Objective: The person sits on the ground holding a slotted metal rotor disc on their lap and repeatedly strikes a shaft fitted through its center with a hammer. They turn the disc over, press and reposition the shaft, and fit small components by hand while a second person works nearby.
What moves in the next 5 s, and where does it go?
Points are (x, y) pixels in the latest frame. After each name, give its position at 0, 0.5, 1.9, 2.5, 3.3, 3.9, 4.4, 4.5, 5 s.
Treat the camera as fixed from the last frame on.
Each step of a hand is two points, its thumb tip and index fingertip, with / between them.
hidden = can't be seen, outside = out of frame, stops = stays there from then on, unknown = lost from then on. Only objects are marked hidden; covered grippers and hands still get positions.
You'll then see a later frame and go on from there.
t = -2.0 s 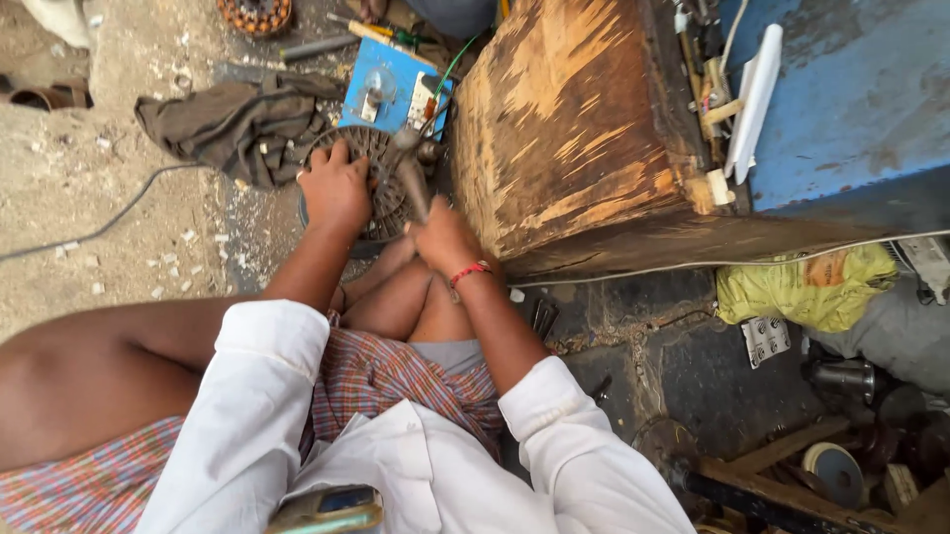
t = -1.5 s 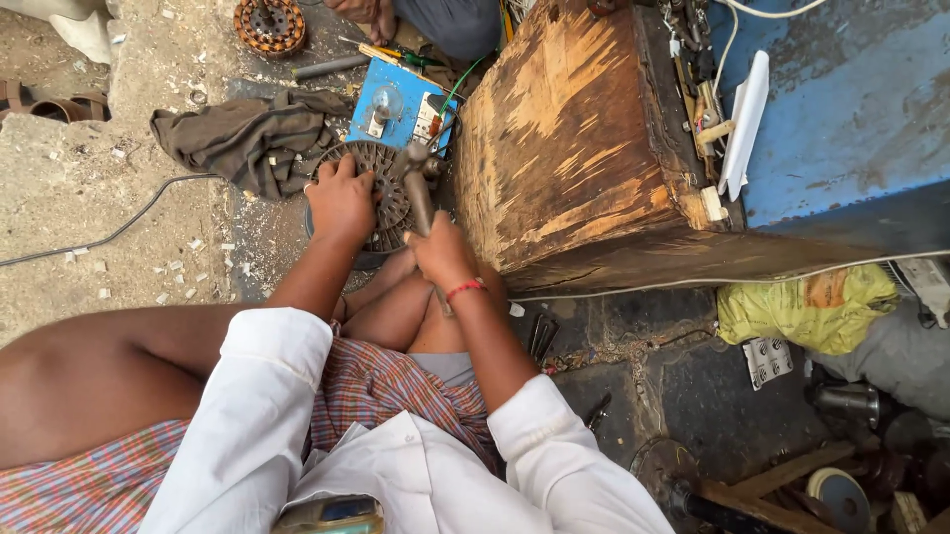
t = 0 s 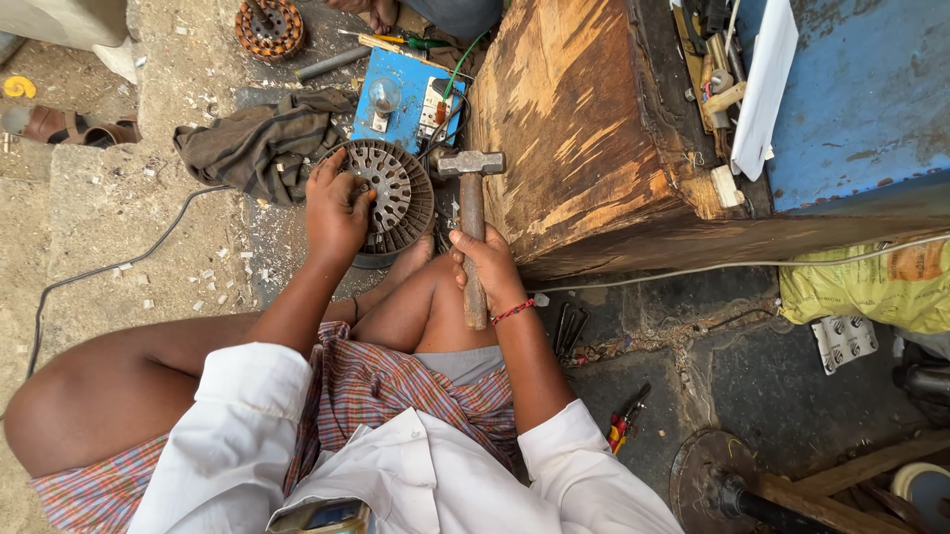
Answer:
wooden-handled hammer: (472, 211) (451, 226) (433, 225) (442, 224) (442, 227) (380, 376) hidden hidden hidden
slotted metal rotor disc with shaft: (370, 191) (300, 236) (298, 303) (295, 324) (293, 364) (290, 357) (306, 351) (305, 349) (322, 338)
left hand: (374, 192)/(361, 187) (273, 242)/(298, 219) (252, 292)/(304, 268) (182, 318)/(302, 274) (202, 324)/(302, 313) (206, 317)/(283, 307) (232, 316)/(301, 308) (228, 304)/(295, 299) (249, 282)/(321, 291)
right hand: (454, 233)/(461, 235) (451, 233)/(457, 231) (440, 241)/(447, 236) (440, 242)/(447, 238) (436, 247)/(443, 242) (357, 341)/(341, 341) (340, 316)/(329, 322) (354, 327)/(353, 318) (369, 318)/(360, 316)

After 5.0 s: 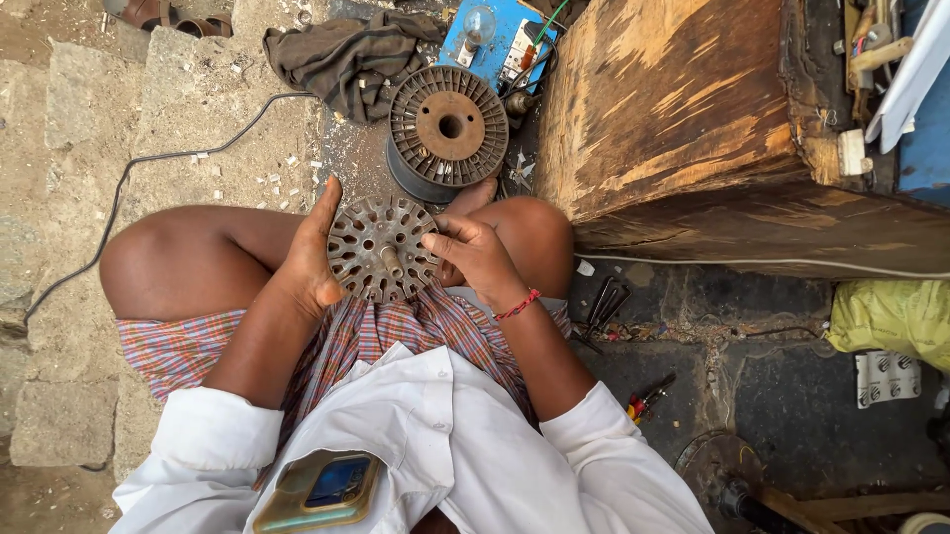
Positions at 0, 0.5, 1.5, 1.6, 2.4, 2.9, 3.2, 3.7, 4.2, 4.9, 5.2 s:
slotted metal rotor disc with shaft: (384, 249) (375, 217) (364, 199) (360, 205) (354, 191) (356, 185) (371, 194) (392, 187) (442, 100) (467, 91) (458, 108)
left hand: (329, 178)/(390, 205) (331, 190)/(359, 196) (328, 155)/(354, 162) (326, 152)/(352, 162) (349, 138)/(371, 149) (341, 140)/(367, 147) (361, 145)/(381, 157) (360, 129)/(383, 141) (404, 84)/(406, 96) (450, 67)/(443, 96) (441, 82)/(436, 112)
right hand: (432, 239)/(422, 236) (451, 215)/(428, 227) (451, 190)/(430, 183) (446, 191)/(424, 186) (421, 205)/(416, 192) (419, 200)/(415, 184) (413, 222)/(438, 177) (436, 205)/(439, 177) (489, 124)/(489, 106) (502, 106)/(501, 107) (494, 113)/(494, 116)

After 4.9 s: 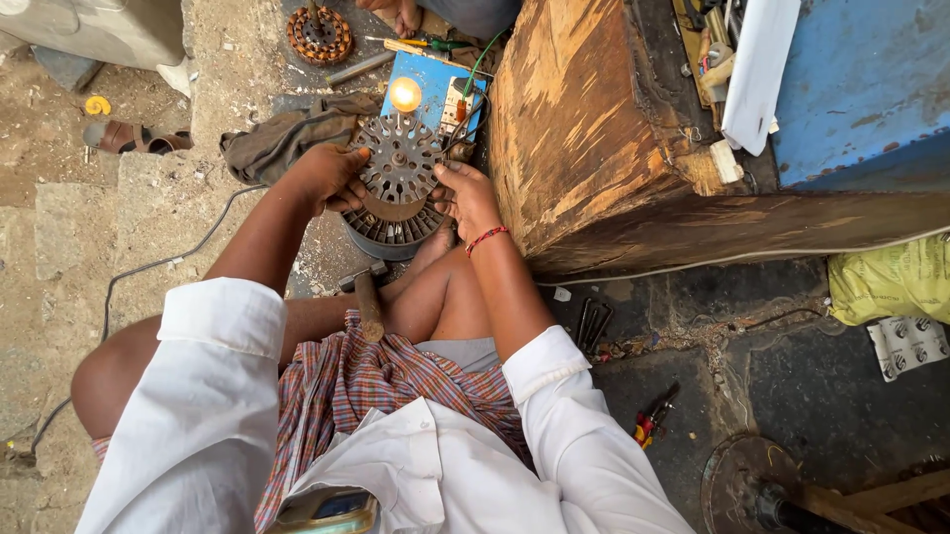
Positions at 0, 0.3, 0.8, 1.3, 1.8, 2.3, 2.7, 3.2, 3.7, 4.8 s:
wooden-handled hammer: (367, 298) (367, 298) (367, 298) (367, 298) (367, 298) (368, 299) (333, 286) (454, 203) (446, 191) (441, 191)
slotted metal rotor disc with shaft: (398, 159) (394, 175) (392, 184) stops
left hand: (374, 142)/(375, 169) (370, 156)/(372, 184) (376, 173)/(371, 206) (374, 181)/(347, 207) (361, 252)/(342, 256) (390, 302)/(371, 288) (372, 334)/(332, 298) (387, 241)/(370, 204) (396, 192)/(389, 172) (399, 189)/(391, 172)
right hand: (435, 165)/(435, 165) (429, 172)/(431, 174) (425, 180)/(427, 182) (425, 182)/(426, 187) (434, 178)/(436, 182) (366, 289)/(382, 276) (350, 289)/(352, 277) (465, 229)/(471, 227) (449, 222)/(463, 217) (434, 218)/(453, 220)

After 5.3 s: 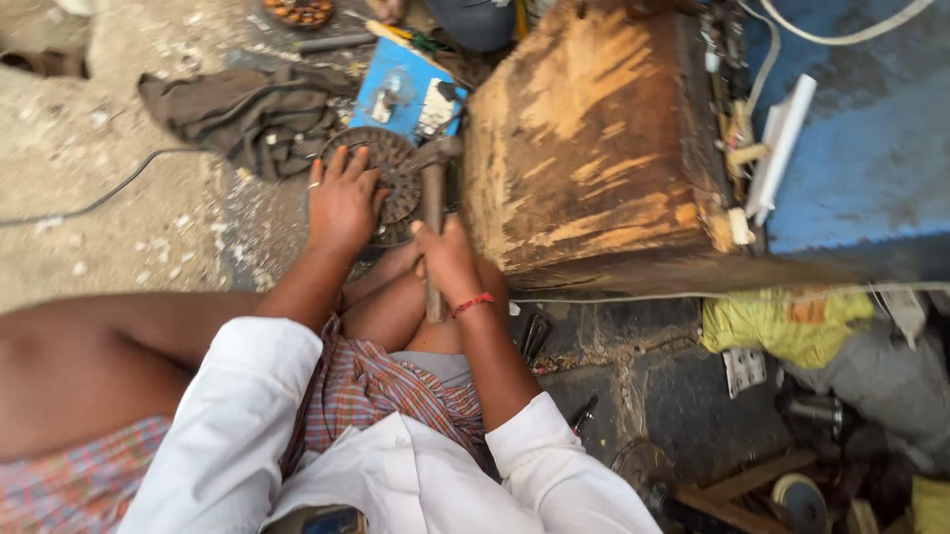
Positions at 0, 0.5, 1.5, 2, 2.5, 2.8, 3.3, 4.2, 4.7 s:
wooden-handled hammer: (433, 203) (452, 205) (436, 203) (436, 210) (458, 191) (446, 201) (466, 189) (482, 241) (432, 243)
slotted metal rotor disc with shaft: (376, 179) (377, 182) (379, 182) (375, 182) (379, 183) (377, 183) (380, 184) (385, 182) (321, 182)
left hand: (385, 189)/(377, 171) (384, 188)/(376, 169) (386, 187)/(377, 167) (389, 187)/(379, 165) (388, 190)/(380, 171) (386, 186)/(377, 166) (388, 187)/(379, 168) (392, 176)/(383, 166) (298, 176)/(306, 167)
right hand: (416, 228)/(428, 233) (434, 235)/(444, 246) (422, 224)/(437, 231) (419, 223)/(427, 231) (435, 211)/(442, 215) (425, 219)/(434, 226) (441, 213)/(450, 221) (470, 252)/(467, 256) (418, 264)/(425, 259)

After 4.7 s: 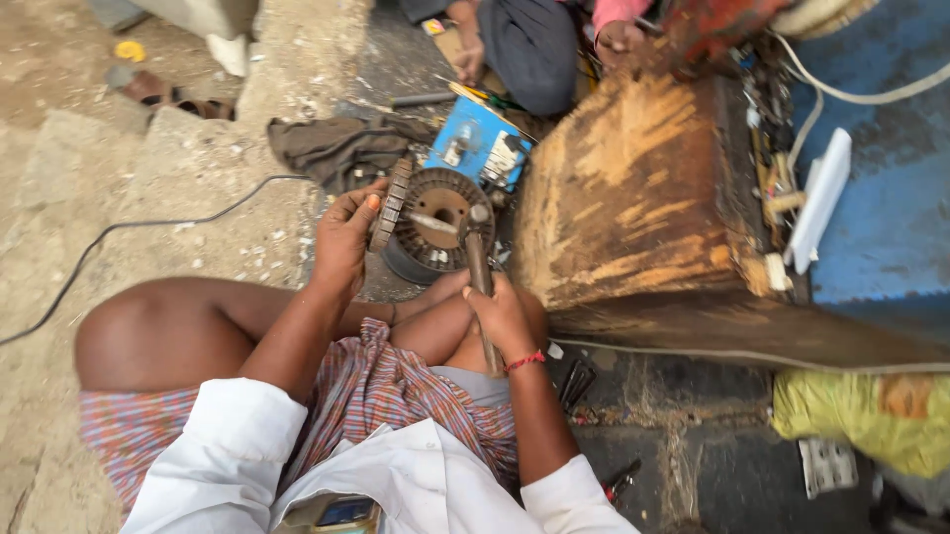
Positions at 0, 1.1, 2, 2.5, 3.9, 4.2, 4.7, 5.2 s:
wooden-handled hammer: (479, 268) hidden (384, 305) (384, 305) (377, 301) (388, 308) (534, 257) (519, 232)
slotted metal rotor disc with shaft: (392, 206) (374, 257) (443, 223) (448, 209) (445, 214) stops
left hand: (375, 199)/(382, 193) (351, 236)/(366, 242) (417, 169)/(428, 206) (436, 187)/(428, 183) (397, 346)/(408, 322) (394, 380)/(421, 348) (444, 251)/(440, 206) (457, 216)/(456, 193)
right hand: (465, 287)/(472, 285) (360, 320)/(355, 292) (472, 203)/(465, 198) (481, 197)/(472, 201) (432, 273)/(439, 271) (389, 308)/(384, 323) (515, 283)/(521, 276) (499, 251)/(509, 259)

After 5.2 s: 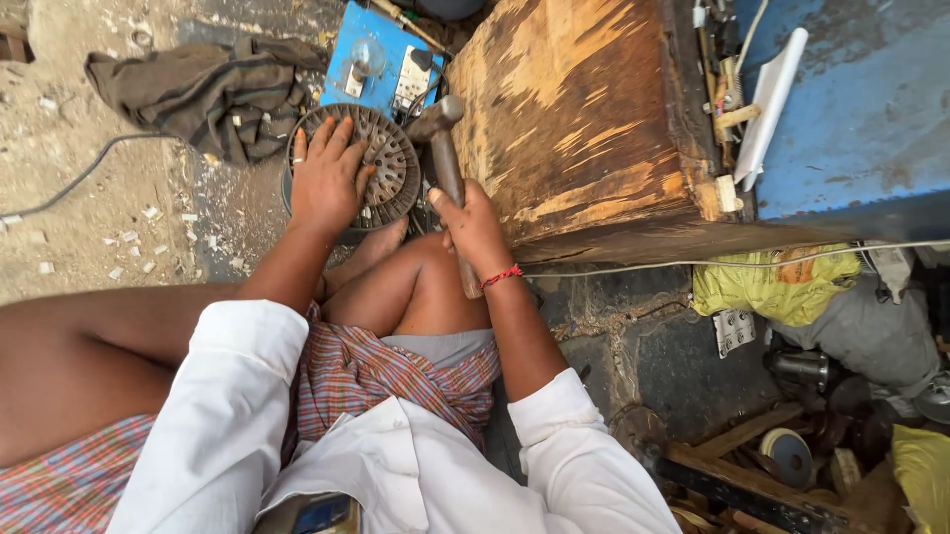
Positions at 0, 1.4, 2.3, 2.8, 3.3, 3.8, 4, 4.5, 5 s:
wooden-handled hammer: (448, 172) (429, 180) (446, 149) (427, 155) (425, 157) (416, 140) (415, 140) (434, 159) (450, 162)
right hand: (429, 197)/(442, 203) (414, 196)/(428, 207) (421, 166)/(433, 178) (404, 173)/(416, 182) (406, 169)/(415, 181) (399, 164)/(411, 171) (393, 158)/(402, 166) (413, 179)/(425, 189) (427, 173)/(437, 187)

